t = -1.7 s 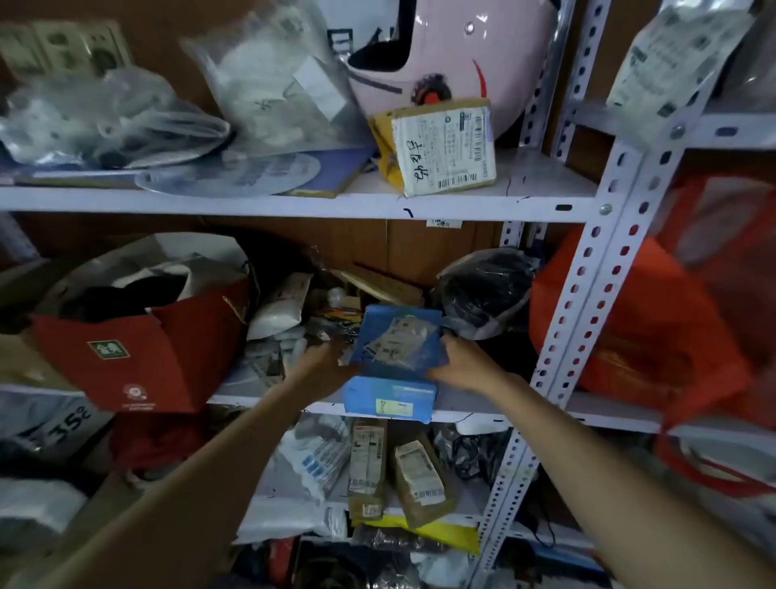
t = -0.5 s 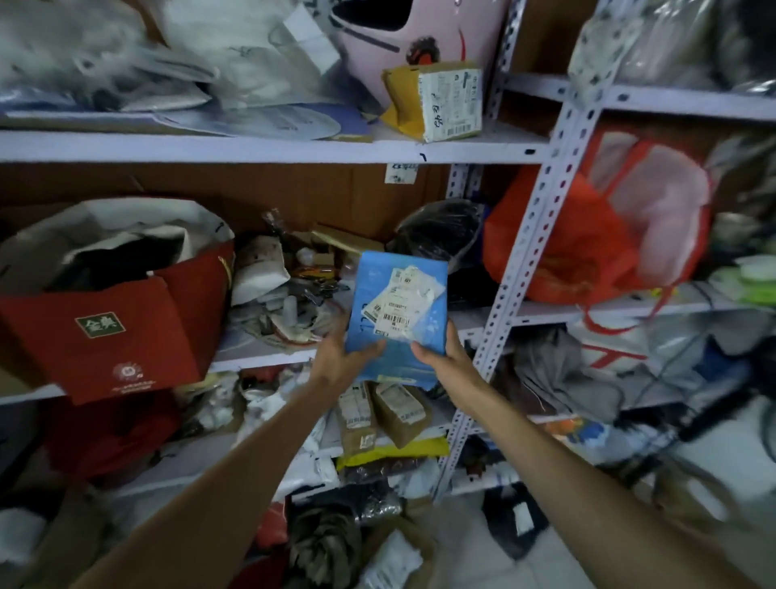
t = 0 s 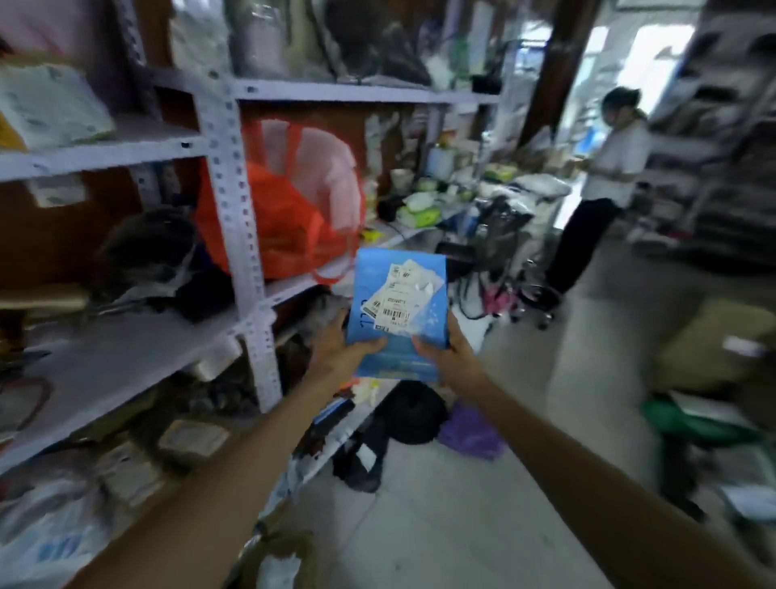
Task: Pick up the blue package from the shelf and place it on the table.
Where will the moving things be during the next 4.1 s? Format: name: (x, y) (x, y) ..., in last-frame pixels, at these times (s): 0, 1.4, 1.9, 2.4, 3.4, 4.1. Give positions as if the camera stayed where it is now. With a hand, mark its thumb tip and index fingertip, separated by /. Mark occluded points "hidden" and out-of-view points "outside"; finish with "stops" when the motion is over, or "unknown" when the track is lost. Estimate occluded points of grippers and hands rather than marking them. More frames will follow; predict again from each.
blue package with white labels: (398, 312) outside hidden hidden hidden outside
left hand: (384, 346)/(371, 318) outside unknown

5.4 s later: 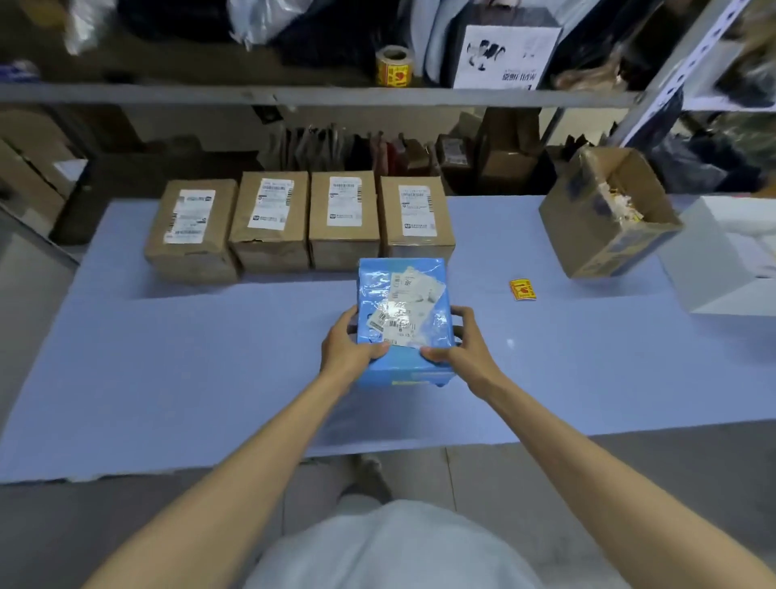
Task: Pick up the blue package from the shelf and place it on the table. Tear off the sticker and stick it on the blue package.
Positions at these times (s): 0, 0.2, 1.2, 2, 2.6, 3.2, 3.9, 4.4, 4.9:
blue package with white labels: (404, 318) (404, 321) (423, 321) (424, 327) stops
yellow and red fragile sticker: (523, 289) (523, 289) (523, 289) (523, 289) (525, 285) (433, 264) (434, 275) (445, 271) (444, 275)
left hand: (389, 346)/(366, 307) (390, 348)/(366, 315) (411, 323)/(388, 305) (406, 314)/(386, 301) (407, 314)/(387, 302) (448, 265)/(442, 263) (424, 271)/(419, 264) (428, 261)/(434, 262) (430, 268)/(429, 262)
right hand: (422, 351)/(442, 315) (425, 339)/(443, 315) (456, 316)/(464, 304) (513, 303)/(504, 292) (519, 315)/(508, 300) (453, 259)/(445, 250) (447, 280)/(437, 266) (447, 263)/(448, 266) (442, 271)/(443, 269)

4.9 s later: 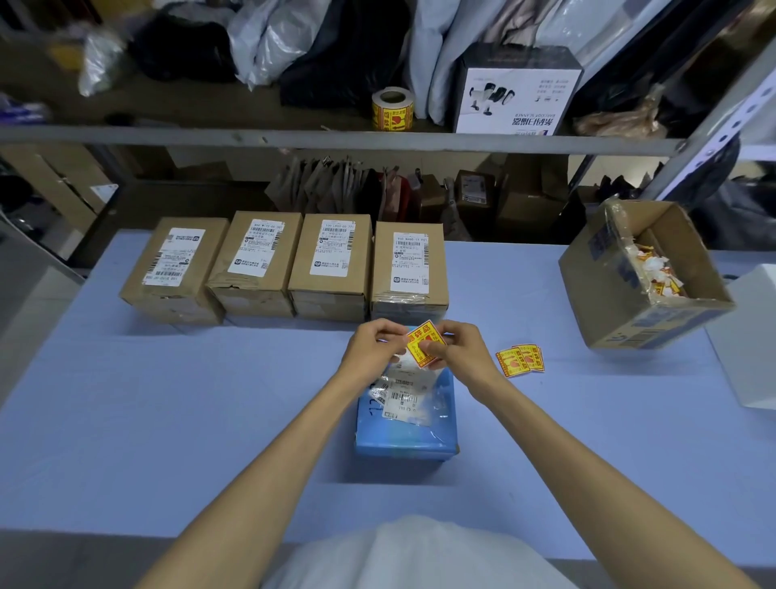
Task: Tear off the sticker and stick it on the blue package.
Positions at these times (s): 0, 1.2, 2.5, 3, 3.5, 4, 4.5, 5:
yellow and red fragile sticker: (426, 344) (427, 342) (406, 356) (410, 354) (409, 344) stops
left hand: (407, 338)/(407, 330) (403, 344)/(407, 347) (411, 335)/(409, 348) (413, 332)/(408, 343) (417, 328)/(418, 332) (379, 326)/(383, 329) (367, 319)/(367, 340) (367, 339)/(388, 343)
right hand: (420, 342)/(423, 338) (423, 338)/(427, 334) (411, 343)/(408, 346) (419, 338)/(413, 342) (419, 332)/(413, 336) (435, 332)/(428, 335) stops

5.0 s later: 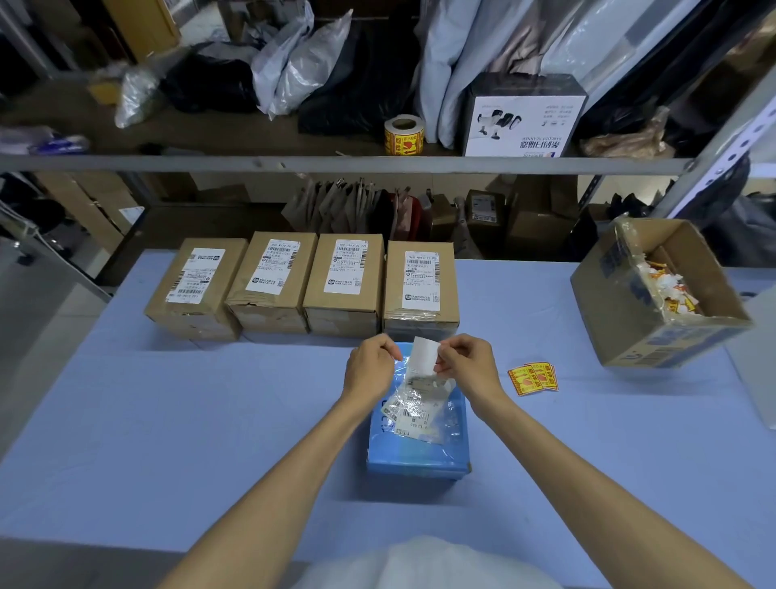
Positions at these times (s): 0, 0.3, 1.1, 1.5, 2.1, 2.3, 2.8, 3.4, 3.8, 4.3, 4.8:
yellow and red fragile sticker: (423, 359) (429, 355) (429, 355) (427, 369) (435, 406) (438, 417) (438, 423) stops
left hand: (379, 356)/(399, 360) (443, 358)/(427, 352) (417, 354)/(415, 356) (413, 365)/(412, 367) (425, 406)/(409, 396) (426, 416)/(412, 408) (426, 421)/(413, 416) (427, 421)/(418, 409) (421, 422)/(422, 410) (432, 425)/(428, 407) (432, 413)/(425, 412)
right hand: (446, 351)/(438, 352) (443, 353)/(434, 353) (445, 354)/(444, 351) (442, 366)/(442, 364) (450, 407)/(460, 404) (454, 418)/(462, 415) (455, 422)/(458, 420) (450, 417)/(456, 411) (444, 424)/(444, 411) (442, 412)/(446, 401) (431, 416)/(437, 402)

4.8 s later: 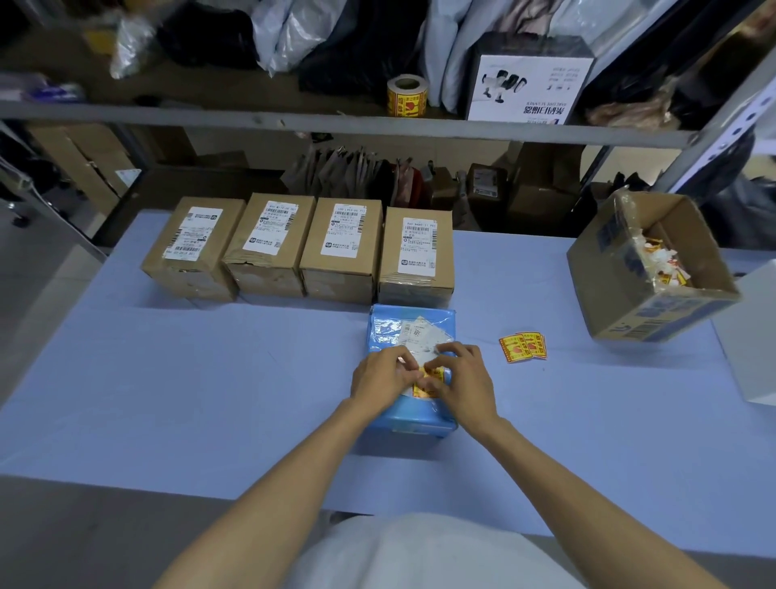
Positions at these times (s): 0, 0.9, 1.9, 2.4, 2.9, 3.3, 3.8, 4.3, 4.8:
white sticker backing paper: hidden (430, 311) (439, 284) (448, 287) (463, 277) (505, 280) (627, 264) (695, 242) hidden
left hand: (422, 372)/(415, 371) (430, 306)/(422, 302) (438, 286)/(439, 284) (448, 286)/(447, 289) (464, 279)/(463, 274) (502, 279)/(493, 269) (612, 267)/(617, 258) (664, 237)/(664, 223) (551, 264)/(547, 251)
right hand: (421, 374)/(428, 362) (421, 320)/(423, 307) (440, 291)/(436, 282) (454, 282)/(445, 286) (464, 280)/(462, 275) (505, 280)/(510, 273) (630, 261)/(631, 264) (710, 244)/(691, 234) (581, 259)/(579, 252)

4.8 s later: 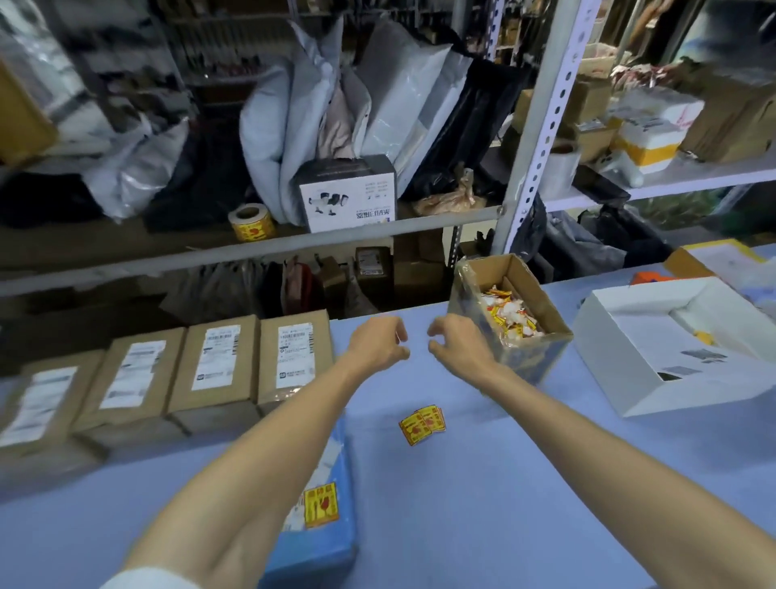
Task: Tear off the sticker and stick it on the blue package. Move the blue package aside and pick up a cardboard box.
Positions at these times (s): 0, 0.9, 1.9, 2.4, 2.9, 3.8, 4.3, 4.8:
blue package with white labels: (303, 495) (313, 488) (397, 454) (403, 361) (399, 341) stops
yellow and red fragile sticker: (320, 505) (323, 504) (412, 469) (420, 362) (414, 341) stops
sealed cardboard box with shipping label: (296, 362) (296, 362) (296, 362) (296, 362) (296, 362) (299, 360) (314, 431) (316, 467)
left hand: (407, 349)/(403, 337) (286, 500)/(258, 463) (375, 465)/(349, 428) (385, 374)/(367, 342) (381, 350)/(367, 330) (282, 366)/(262, 337) (293, 427)/(277, 404) (292, 470)/(266, 434)
right hand: (431, 339)/(431, 330) (316, 486)/(338, 437) (413, 462)/(425, 437) (418, 365)/(431, 336) (416, 346)/(425, 319) (315, 367)/(327, 338) (315, 431)/(338, 389) (326, 471)/(340, 426)

